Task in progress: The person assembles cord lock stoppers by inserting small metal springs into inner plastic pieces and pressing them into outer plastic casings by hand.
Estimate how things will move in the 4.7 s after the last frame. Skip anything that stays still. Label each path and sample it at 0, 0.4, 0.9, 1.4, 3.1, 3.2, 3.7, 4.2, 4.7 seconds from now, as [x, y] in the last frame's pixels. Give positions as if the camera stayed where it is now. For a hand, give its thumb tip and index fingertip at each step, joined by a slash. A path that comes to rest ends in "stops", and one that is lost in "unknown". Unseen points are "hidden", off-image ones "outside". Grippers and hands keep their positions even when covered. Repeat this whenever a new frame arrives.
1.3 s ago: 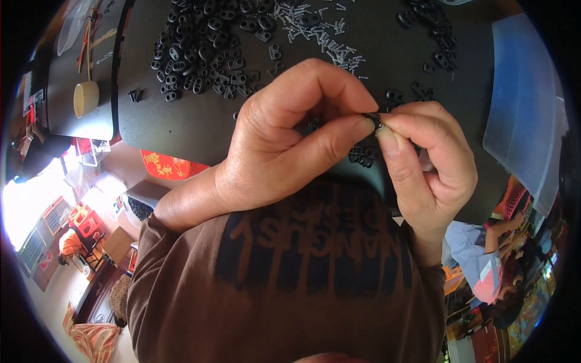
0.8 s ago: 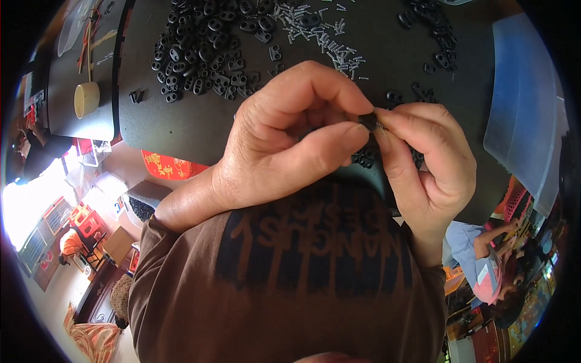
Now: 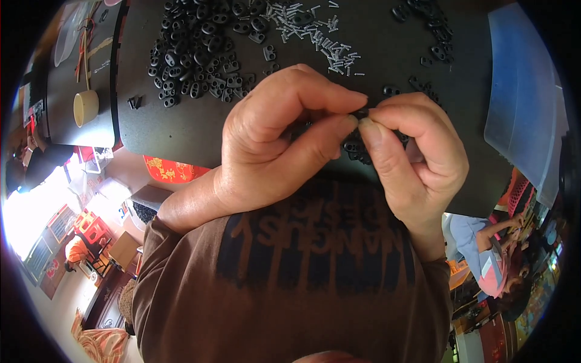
black inner plastic piece: [360, 114] [311, 111] [315, 113] [266, 92] [304, 110] [304, 109] [384, 141] [394, 148] [395, 142]
small metal spring: [342, 119] [327, 118] [301, 106] [278, 97] [316, 116] [316, 116] [394, 157] hidden hidden
black oval outer casing: hidden hidden hidden hidden [404, 94] [406, 94] [434, 125] [425, 119] [423, 105]
left hand: [337, 128]/[349, 105] [300, 119]/[299, 96] [311, 127]/[308, 102] [264, 99]/[259, 78] [297, 120]/[296, 95] [297, 120]/[296, 95] [366, 151]/[378, 114] [382, 157]/[401, 109] [379, 154]/[401, 97]
right hand: [370, 129]/[375, 119] [334, 134]/[345, 119] [343, 132]/[353, 125] [443, 138]/[451, 134] [412, 102]/[419, 97] [414, 103]/[420, 95] [458, 120]/[432, 113] [447, 120]/[426, 108] [435, 116]/[421, 90]

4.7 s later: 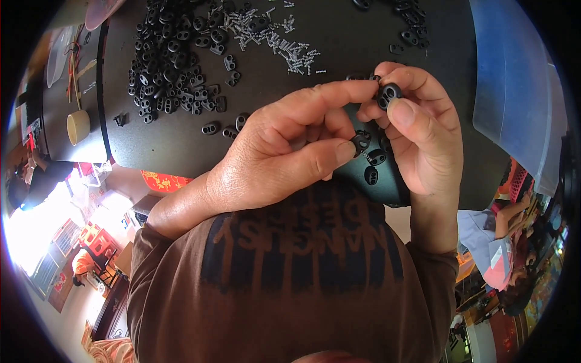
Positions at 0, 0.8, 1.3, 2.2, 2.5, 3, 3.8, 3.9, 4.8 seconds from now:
black inner plastic piece: [360, 141] [347, 92] [338, 96] [350, 90] [350, 96] [352, 103] [357, 116] [360, 118] hidden
small metal spring: hidden [359, 105] [355, 105] [366, 100] [370, 99] hidden hidden hidden hidden
black oval outer casing: [389, 96] [383, 105] [373, 108] [370, 90] [369, 93] [368, 100] [371, 115] [374, 116] [398, 132]
left hand: [342, 155]/[365, 91] [333, 102]/[349, 76] [328, 102]/[345, 81] [339, 102]/[351, 76] [337, 109]/[351, 77] [340, 125]/[352, 72] [343, 136]/[360, 92] [347, 138]/[362, 96] [355, 168]/[380, 99]
right hand: [404, 107]/[387, 81] [406, 104]/[380, 73] [386, 127]/[383, 79] [382, 114]/[376, 77] [366, 114]/[374, 70] [370, 120]/[368, 71] [363, 137]/[366, 77] [366, 135]/[366, 80] [394, 152]/[410, 96]

